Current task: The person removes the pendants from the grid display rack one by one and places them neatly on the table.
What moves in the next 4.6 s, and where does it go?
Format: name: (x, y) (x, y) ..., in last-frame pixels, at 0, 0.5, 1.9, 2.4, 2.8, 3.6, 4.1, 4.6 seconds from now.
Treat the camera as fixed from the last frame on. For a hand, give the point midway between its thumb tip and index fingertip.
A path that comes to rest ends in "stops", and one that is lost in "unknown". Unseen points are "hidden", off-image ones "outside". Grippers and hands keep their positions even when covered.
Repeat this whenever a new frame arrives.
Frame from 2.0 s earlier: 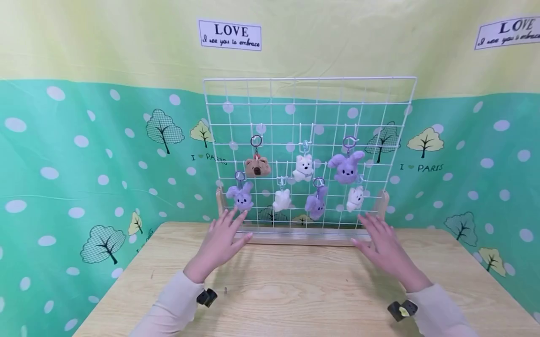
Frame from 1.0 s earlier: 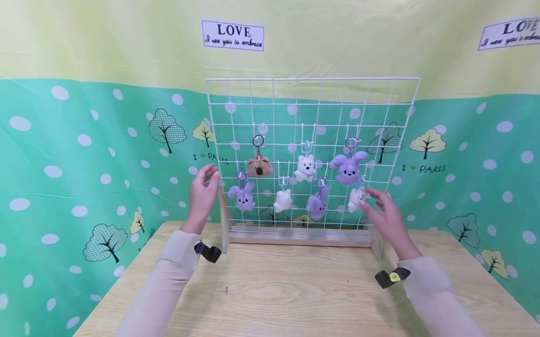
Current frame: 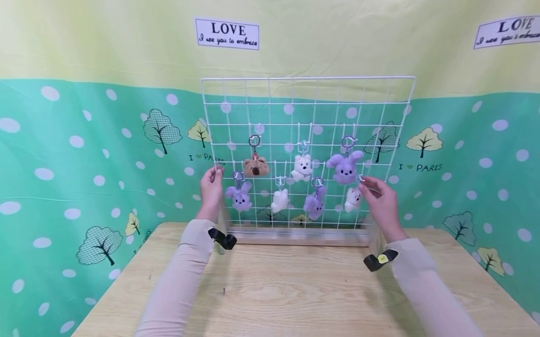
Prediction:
white bear plush keychain: (353, 198) (351, 199) (358, 205) (356, 217) (345, 232) (320, 254) (309, 268) (306, 265)
right hand: (360, 182) (357, 182) (363, 185) (360, 198) (348, 215) (320, 241) (309, 253) (305, 248)

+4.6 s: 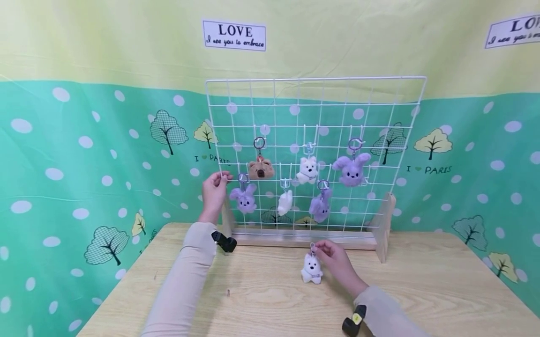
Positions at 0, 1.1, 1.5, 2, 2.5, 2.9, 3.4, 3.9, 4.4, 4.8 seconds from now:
right hand: (311, 251) (306, 253) (306, 248) (310, 235) (336, 209) (356, 184) (372, 152) (362, 142) (354, 149) (353, 149)

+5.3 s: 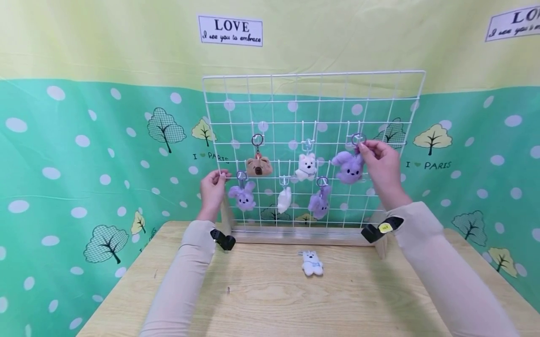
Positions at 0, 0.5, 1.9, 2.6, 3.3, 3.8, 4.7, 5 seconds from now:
purple bunny plush keychain: (349, 167) (352, 179) (343, 253) (338, 268) (335, 264) (332, 265) (333, 266) (336, 266)
right hand: (358, 144) (360, 155) (348, 234) (341, 252) (335, 245) (331, 247) (330, 250) (330, 243)

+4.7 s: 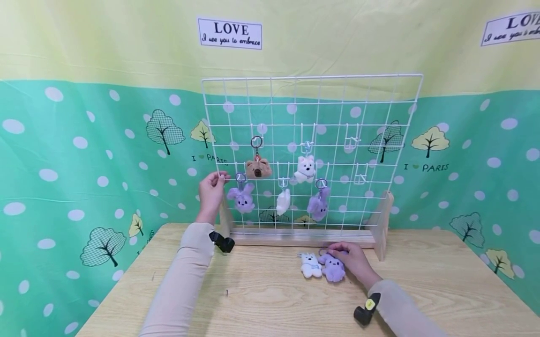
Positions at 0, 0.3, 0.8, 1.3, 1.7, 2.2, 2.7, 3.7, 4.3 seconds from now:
purple bunny plush keychain: (317, 206) (317, 206) (317, 206) (317, 206) (317, 206) (316, 206) (317, 206) (336, 214) (341, 230)
right hand: (328, 252) (328, 244) (328, 219) (328, 189) (325, 184) (321, 187) (321, 188) (339, 193) (347, 208)

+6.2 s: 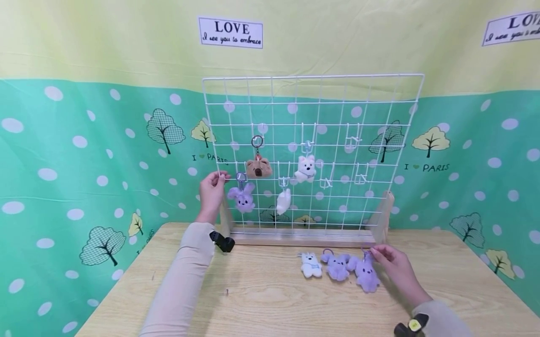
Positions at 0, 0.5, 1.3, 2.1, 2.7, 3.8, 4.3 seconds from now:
right hand: (371, 251) (368, 252) (365, 254) (353, 226) (326, 185) (307, 147) (305, 146)

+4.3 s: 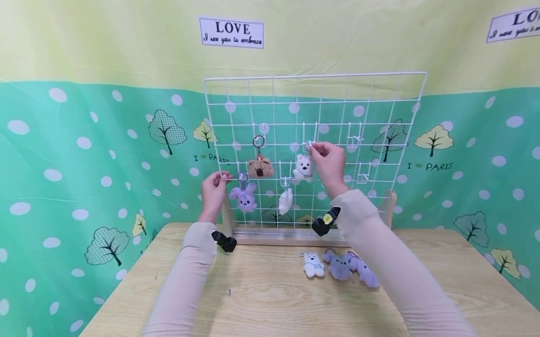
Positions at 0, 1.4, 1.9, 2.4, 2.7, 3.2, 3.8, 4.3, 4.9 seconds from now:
white bear plush keychain: (303, 168) (310, 179) (334, 198) (358, 218) (370, 231) (390, 250) (402, 273) (402, 280) (394, 271)
right hand: (306, 145) (312, 155) (337, 177) (363, 199) (376, 213) (397, 234) (409, 259) (409, 266) (403, 259)

